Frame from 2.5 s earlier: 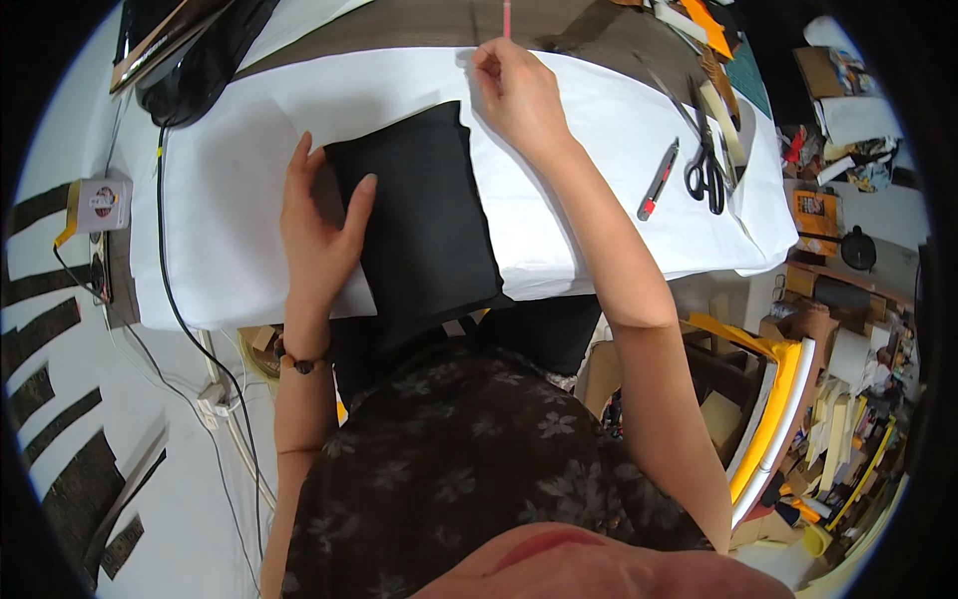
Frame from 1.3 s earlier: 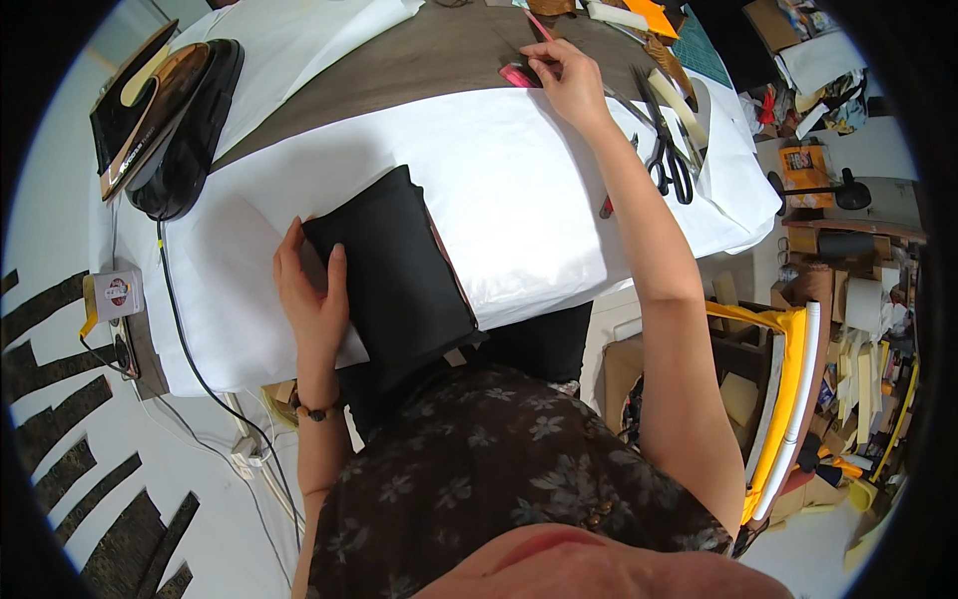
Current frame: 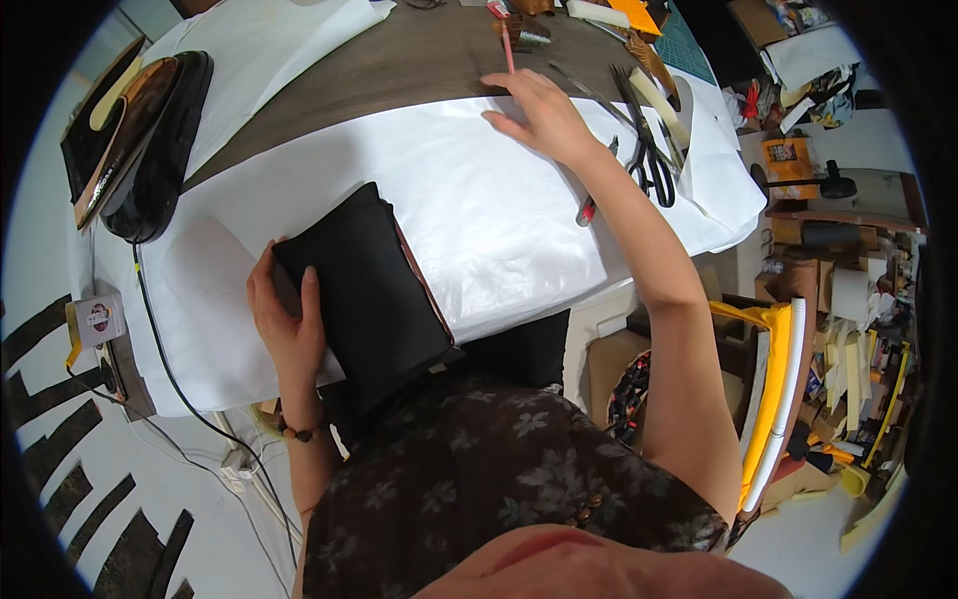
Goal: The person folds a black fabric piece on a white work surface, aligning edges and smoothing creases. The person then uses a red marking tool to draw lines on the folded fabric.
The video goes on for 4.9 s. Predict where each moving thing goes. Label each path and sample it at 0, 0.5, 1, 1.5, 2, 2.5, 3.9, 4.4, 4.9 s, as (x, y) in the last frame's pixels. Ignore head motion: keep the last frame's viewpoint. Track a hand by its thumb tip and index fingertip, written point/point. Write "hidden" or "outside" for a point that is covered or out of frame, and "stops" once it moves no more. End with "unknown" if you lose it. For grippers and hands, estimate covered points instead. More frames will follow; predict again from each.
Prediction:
folded black fabric piece: (364, 292) (364, 294) (366, 290) (362, 288) (372, 278) (377, 272) (389, 241) (383, 242) (386, 235)
thin red marking pen: (507, 51) (520, 36) (543, 80) (586, 54) (596, 16) hidden (493, 181) (385, 164) (338, 168)
thin blue pen: hidden (485, 69) (477, 16) stops
left hand: (307, 270)/(273, 242) (308, 270)/(275, 244) (310, 271)/(274, 243) (304, 267)/(271, 239) (317, 256)/(271, 221) (315, 244)/(282, 219) (348, 251)/(300, 213) (373, 287)/(359, 249) (412, 296)/(386, 254)
right hand: (488, 114)/(489, 78) (513, 82)/(520, 71) (530, 134)/(529, 106) (544, 78)/(555, 60) (560, 26)/(566, 17) (551, 25)/(567, 16) (471, 199)/(456, 173) (412, 152)/(399, 138) (346, 163)/(352, 157)

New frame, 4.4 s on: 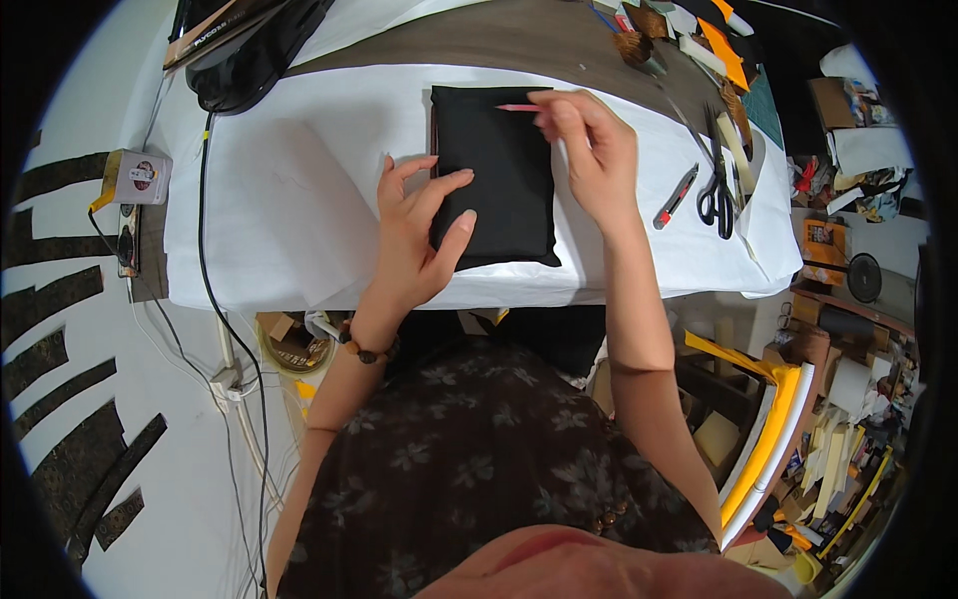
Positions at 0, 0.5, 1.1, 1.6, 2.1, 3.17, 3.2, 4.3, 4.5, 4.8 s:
folded black fabric piece: (494, 177) (493, 175) (495, 175) (496, 175) (499, 176) (505, 179) (506, 180) (501, 178) (491, 168) (466, 158)
thin red marking pen: (522, 108) (469, 98) (483, 102) (463, 103) (515, 106) (560, 112) (554, 113) (614, 153) (589, 104) (531, 67)
left hand: (469, 216)/(469, 176) (499, 238)/(487, 191) (505, 268)/(489, 196) (504, 269)/(491, 197) (499, 270)/(492, 197) (523, 279)/(509, 206) (523, 279)/(510, 206) (532, 279)/(516, 210) (548, 300)/(532, 234) (495, 252)/(504, 196)
right hand: (553, 106)/(540, 92) (482, 96)/(484, 95) (493, 110)/(491, 103) (478, 116)/(479, 108) (527, 115)/(530, 113) (580, 119)/(582, 111) (570, 124)/(572, 116) (592, 174)/(579, 170) (567, 132)/(554, 130) (532, 104)/(509, 92)

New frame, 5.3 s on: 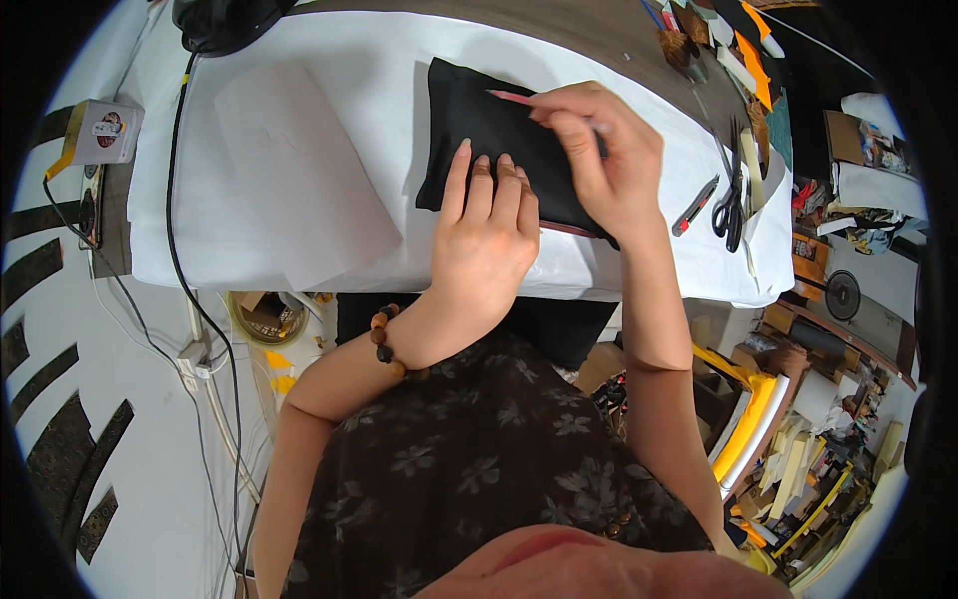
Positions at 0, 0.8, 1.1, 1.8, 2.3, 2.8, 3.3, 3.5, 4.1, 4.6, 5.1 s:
thin red marking pen: (513, 97) (487, 87) (501, 91) (589, 119) (588, 112) (557, 104) (518, 97) (605, 127) (594, 121) (667, 158) (592, 98)
left hand: (511, 215)/(514, 177) (512, 218)/(514, 176) (511, 218)/(513, 177) (509, 219)/(513, 178) (517, 222)/(514, 176) (523, 226)/(516, 175) (527, 226)/(517, 175) (526, 226)/(517, 175) (527, 223)/(517, 174) (544, 216)/(528, 175) (513, 294)/(529, 200)
right hand: (547, 111)/(542, 100) (510, 106)/(509, 96) (520, 118)/(523, 109) (607, 134)/(602, 125) (581, 105)/(591, 107) (562, 120)/(570, 117) (530, 124)/(537, 116) (612, 143)/(613, 136) (602, 136)/(603, 132) (661, 182)/(646, 157) (632, 104)/(607, 91)

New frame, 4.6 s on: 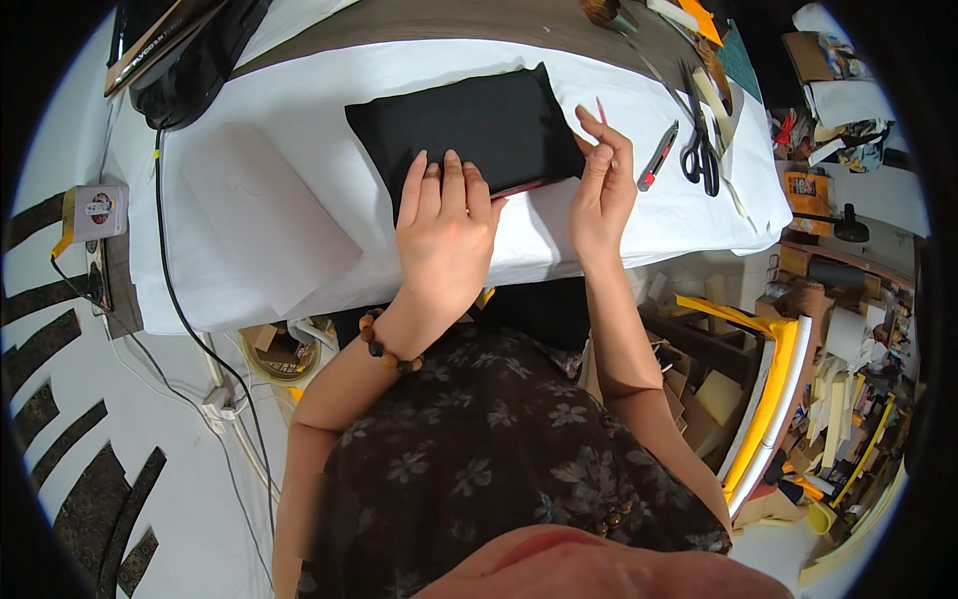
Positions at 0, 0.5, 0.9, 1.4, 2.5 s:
folded black fabric piece: (467, 142) (454, 160) (446, 163) stops
thin red marking pen: (602, 114) (504, 78) (452, 87) (459, 77) (460, 76)
left hand: (496, 203)/(468, 168) (480, 284)/(469, 190) (448, 253)/(462, 195) stops
right hand: (600, 138)/(582, 119) (543, 71)/(518, 67) (476, 70)/(463, 71) (479, 72)/(469, 71) (480, 62)/(465, 64)

